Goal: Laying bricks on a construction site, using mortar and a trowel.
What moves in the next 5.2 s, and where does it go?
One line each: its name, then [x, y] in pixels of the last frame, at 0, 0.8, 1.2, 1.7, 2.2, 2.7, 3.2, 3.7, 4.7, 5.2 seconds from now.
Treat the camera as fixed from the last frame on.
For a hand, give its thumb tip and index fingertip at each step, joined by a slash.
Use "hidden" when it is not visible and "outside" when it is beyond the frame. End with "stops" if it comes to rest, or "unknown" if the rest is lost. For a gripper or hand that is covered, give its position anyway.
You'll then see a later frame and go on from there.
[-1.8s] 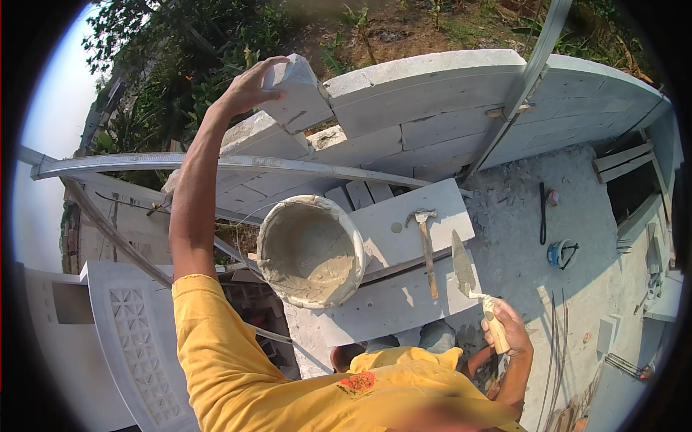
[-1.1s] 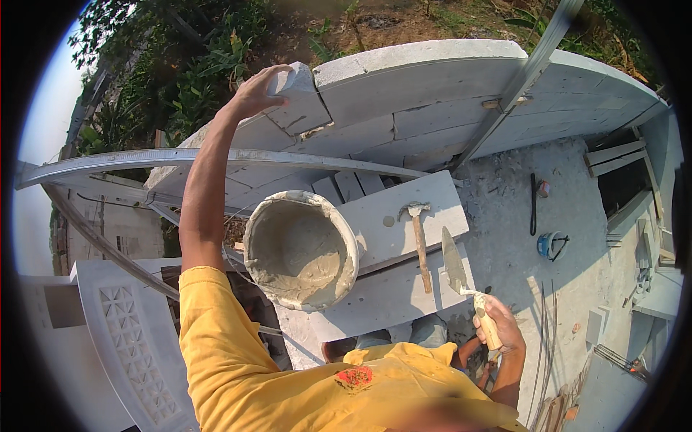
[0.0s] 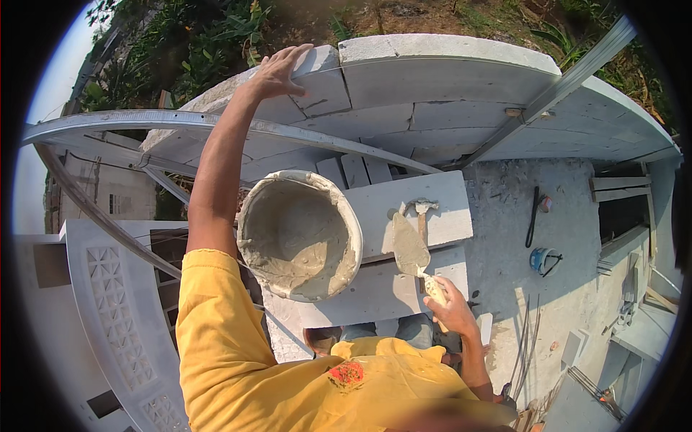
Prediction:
trowel with wooden handle: [421, 272] [371, 220] [378, 274] stops
claw hammer with wooden handle: [423, 229] [423, 229] [423, 229] [446, 236] [472, 135] [332, 27] [318, 53] [341, 64] [342, 56] [361, 48]
left hand: [301, 89]/[310, 48] [302, 89]/[309, 49] [302, 87]/[300, 47] [321, 82]/[323, 42] [313, 59]/[316, 41] [304, 83]/[298, 49] [308, 91]/[299, 52] [304, 88]/[297, 50] unknown
right hand: [426, 298]/[431, 279] [381, 252]/[388, 230] [422, 249]/[436, 230] [442, 250]/[452, 238] [463, 154]/[477, 127] [328, 51]/[326, 7] [338, 84]/[323, 54] [339, 68]/[340, 46] [339, 54]/[340, 34] [323, 75]/[325, 54]

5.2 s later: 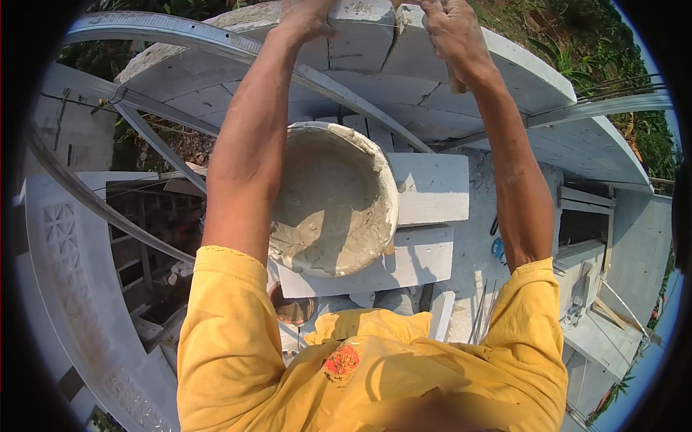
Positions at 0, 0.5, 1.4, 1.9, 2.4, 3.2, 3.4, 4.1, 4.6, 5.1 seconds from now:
trowel with wooden handle: [389, 249] [389, 249] [389, 249] [389, 249] [389, 249] [389, 249] [389, 249] [389, 249] [389, 249] [389, 203]
claw hammer with wooden handle: [437, 19] [405, 28] [394, 16] [470, 226] [458, 237] [377, 18] outside [486, 115] [447, 197] [456, 218]
right hand: [394, 31]/[393, 10] [396, 31]/[396, 13] [396, 26]/[400, 0] [460, 233]/[461, 230] [453, 238]/[455, 235] [391, 27]/outside [396, 29]/[403, 1] [467, 145]/[475, 133] [447, 218]/[452, 210] [381, 236]/[395, 221]

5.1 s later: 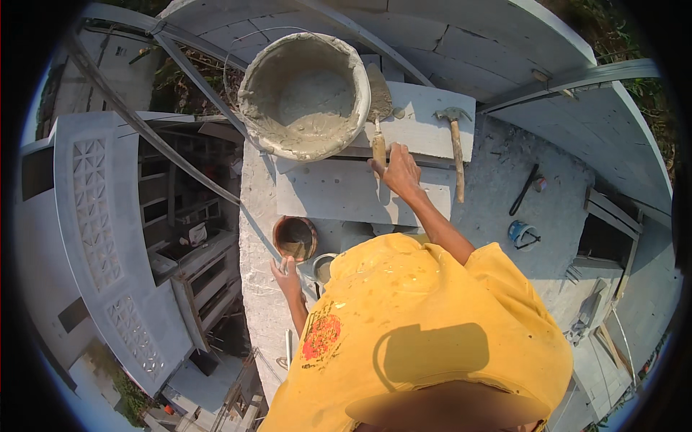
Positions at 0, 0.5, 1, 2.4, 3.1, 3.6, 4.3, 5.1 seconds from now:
trowel with wooden handle: [377, 121] [396, 125] [428, 45] [432, 37] [321, 129] stops
left hand: [289, 257]/[273, 257] [288, 253]/[276, 247] [328, 278]/[315, 275] [365, 289]/[354, 291] [350, 286]/[346, 281] [316, 288]/[325, 276] [339, 291]/[348, 286] [310, 297]/[312, 289]
right hand: [372, 160]/[389, 149] [403, 130]/[408, 130] [441, 50]/[447, 43] [451, 43]/[452, 32] [386, 218]/[380, 207] [427, 252]/[424, 242] [519, 290]/[517, 283] [421, 274]/[426, 278]

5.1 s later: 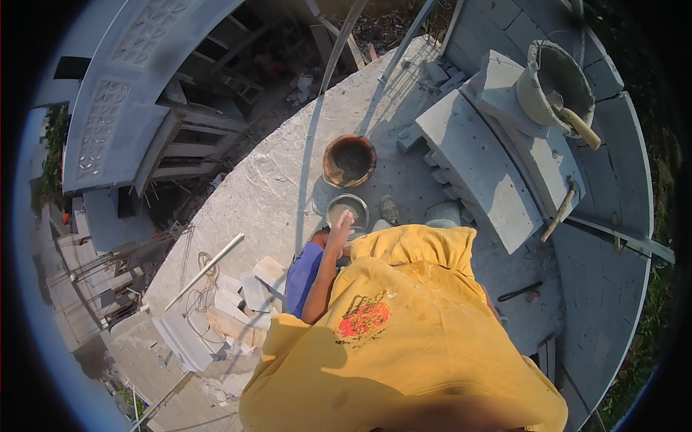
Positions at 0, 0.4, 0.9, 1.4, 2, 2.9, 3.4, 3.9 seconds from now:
orange and black tape measure: hidden hidden [466, 181] [326, 200] [322, 207] [317, 198] [312, 175] [302, 93]
left hand: [347, 216]/[344, 213] [336, 218]/[335, 216] [360, 219]/[374, 227] [310, 197]/[327, 189] [305, 196]/[316, 192] [311, 175]/[320, 180] [311, 154]/[316, 160] [311, 81]/[314, 87]
right hand: [480, 272]/[474, 281] [475, 259]/[474, 270] [486, 183]/[489, 210] [390, 236]/[384, 221] [483, 59]/[508, 50] outside/[559, 10] unknown

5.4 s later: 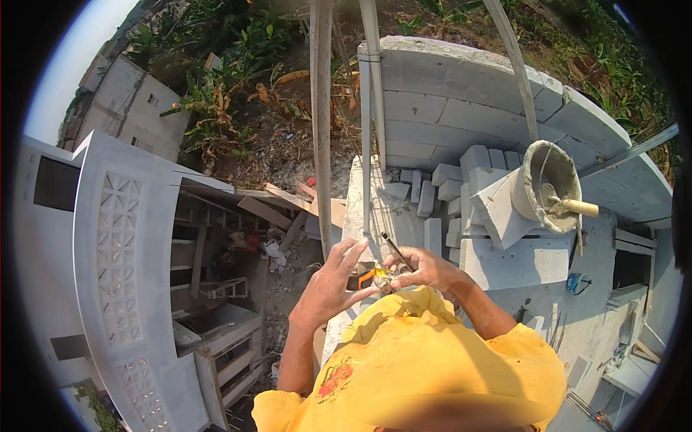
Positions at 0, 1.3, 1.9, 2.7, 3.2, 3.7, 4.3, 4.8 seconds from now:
orange and black tape measure: [364, 276] [356, 124] outside outside outside outside outside outside
dark pencil: [397, 253] [394, 140] [404, 54] [381, 49] [382, 46] [380, 50] [373, 50] [368, 48]
left hand: [376, 292]/[366, 240] [355, 145]/[374, 137] outside outside outside outside outside outside
right hand: [393, 280]/[387, 263] [394, 138]/[392, 143] [401, 58]/[398, 60] [386, 58]/[382, 57] [378, 54]/[376, 52] [378, 58]/[379, 56] stops

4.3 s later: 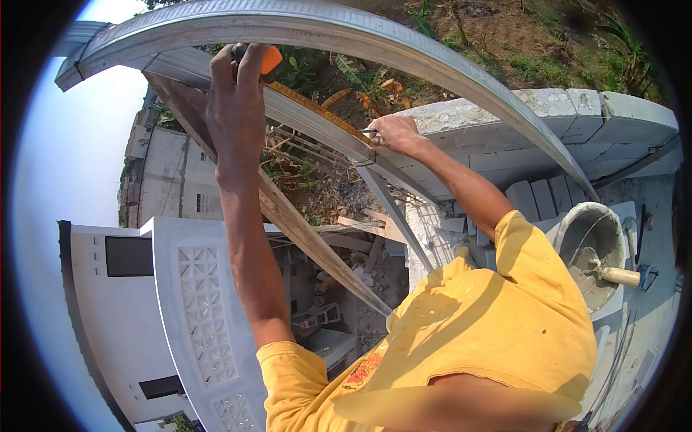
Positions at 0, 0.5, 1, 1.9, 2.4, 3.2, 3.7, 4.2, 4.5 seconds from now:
orange and black tape measure: [263, 60] [257, 74] [266, 81] [269, 80] [277, 79] stops
dark pencil: [369, 131] [361, 133] [361, 133] [354, 108] [353, 111] [345, 108] [344, 111] [345, 108] [352, 117]
left hand: [259, 72]/[266, 41] [257, 78]/[255, 52] [264, 88]/[269, 62] [260, 89]/[261, 64] [268, 90]/[277, 54] [265, 92]/[274, 57] stops
right hand: [378, 140]/[375, 139] [376, 142]/[374, 140] [374, 144]/[376, 142] [344, 101]/[333, 107] [324, 114]/[323, 113] [318, 114]/[319, 114] [320, 115]/[319, 116] [321, 113]/[321, 114] [328, 103]/[323, 96]

